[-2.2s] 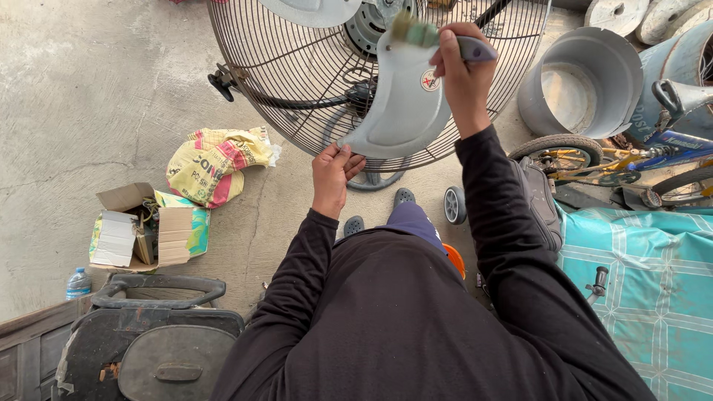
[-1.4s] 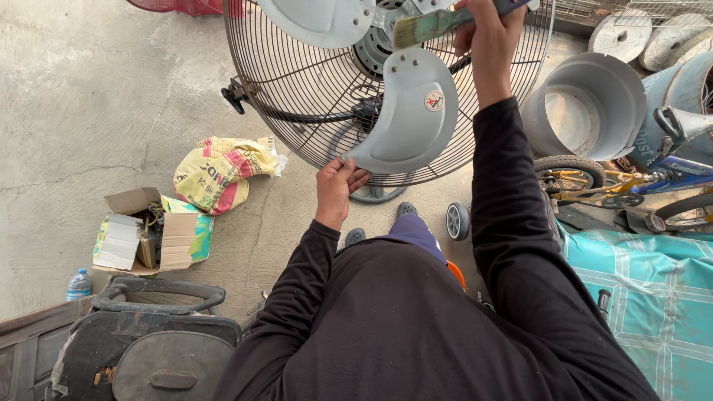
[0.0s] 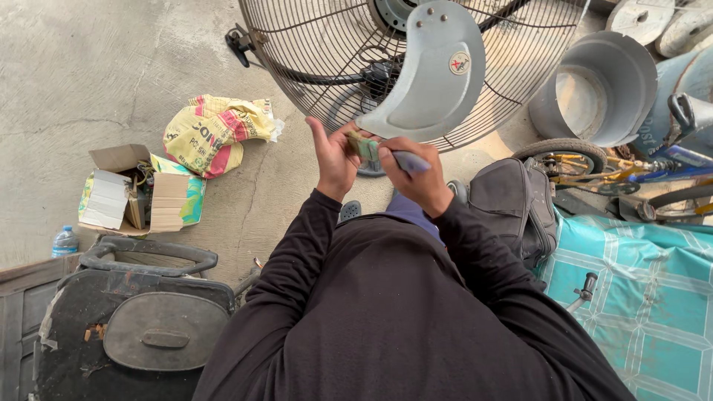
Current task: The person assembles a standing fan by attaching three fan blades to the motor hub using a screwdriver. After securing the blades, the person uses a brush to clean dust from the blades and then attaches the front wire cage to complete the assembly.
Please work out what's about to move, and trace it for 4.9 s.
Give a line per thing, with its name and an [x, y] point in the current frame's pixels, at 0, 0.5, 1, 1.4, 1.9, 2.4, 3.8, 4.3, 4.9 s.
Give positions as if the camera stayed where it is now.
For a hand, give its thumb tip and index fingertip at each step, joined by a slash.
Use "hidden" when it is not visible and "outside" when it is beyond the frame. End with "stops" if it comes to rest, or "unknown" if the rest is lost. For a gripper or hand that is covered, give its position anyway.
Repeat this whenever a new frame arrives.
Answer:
green paintbrush with blue-grey handle: [384, 153] [505, 71] [493, 65] [409, 105] [463, 26] [443, 108] [415, 81] [408, 107] [512, 90]
grey three-blade fan rotor: [427, 31] [427, 31] [423, 6] outside outside outside outside outside [384, 8]
left hand: [307, 124]/[367, 129] [313, 118]/[370, 120] [321, 117]/[367, 121] [323, 117]/[369, 123] [322, 119]/[368, 124] [329, 113]/[369, 119] [229, 85]/[222, 65] [213, 64]/[196, 41] [403, 121]/[388, 102]
right hand: [392, 143]/[391, 142] [491, 73]/[491, 77] [497, 46]/[493, 63] [413, 92]/[410, 94] [459, 36]/[454, 43] [447, 87]/[448, 94] [408, 95]/[405, 75] [419, 114]/[409, 102] [538, 102]/[521, 84]

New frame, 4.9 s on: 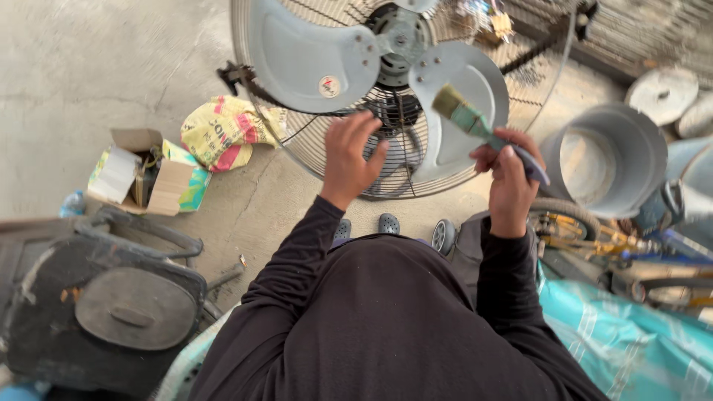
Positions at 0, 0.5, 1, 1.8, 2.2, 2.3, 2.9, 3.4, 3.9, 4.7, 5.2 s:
green paintbrush with blue-grey handle: [486, 134] [296, 226] [216, 374] outside outside outside outside hidden hidden hidden hidden
left hand: [387, 143]/[378, 124] [317, 224]/[325, 218] [247, 355]/[250, 349] outside outside outside [253, 355]/[265, 328] [420, 302]/[414, 282] [615, 347]/[617, 327] outside outside
right hand: [509, 150]/[498, 131] [350, 206]/[336, 206] [266, 351]/[269, 349] [255, 386]/[255, 380] [240, 388]/[240, 384] [238, 393]/[238, 388] [260, 337]/[253, 320] [441, 279]/[424, 264] [619, 288]/[605, 273] outside outside

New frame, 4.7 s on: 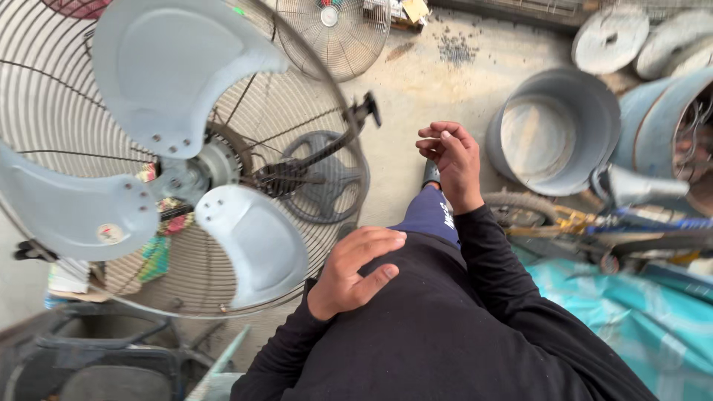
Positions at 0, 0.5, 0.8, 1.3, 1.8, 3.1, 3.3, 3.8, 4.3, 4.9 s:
round front wire fan cage: [331, 25] [331, 25] [331, 25] [331, 25] [331, 25] [269, 5] outside outside outside [226, 125]
left hand: [397, 264]/[400, 239] [425, 101]/[419, 85] [362, 63]/[353, 57] [318, 48]/[310, 51] [302, 42]/[303, 47] [272, 77]/[283, 89] [276, 71]/[284, 84] [263, 62]/[280, 68] [271, 31]/[248, 52] [262, 240]/[245, 258]
right hand: [445, 130]/[435, 124] [441, 24]/[429, 22] outside outside outside outside outside outside outside outside

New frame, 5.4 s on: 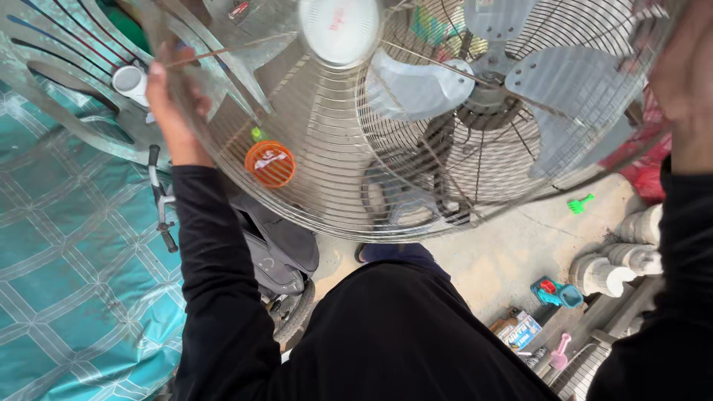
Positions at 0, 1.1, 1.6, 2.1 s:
round front wire fan cage: [373, 67] outside outside outside
left hand: [154, 67]/[170, 45] outside outside unknown
right hand: outside/[656, 18] outside [569, 25]/[548, 18] [458, 67]/[462, 76]

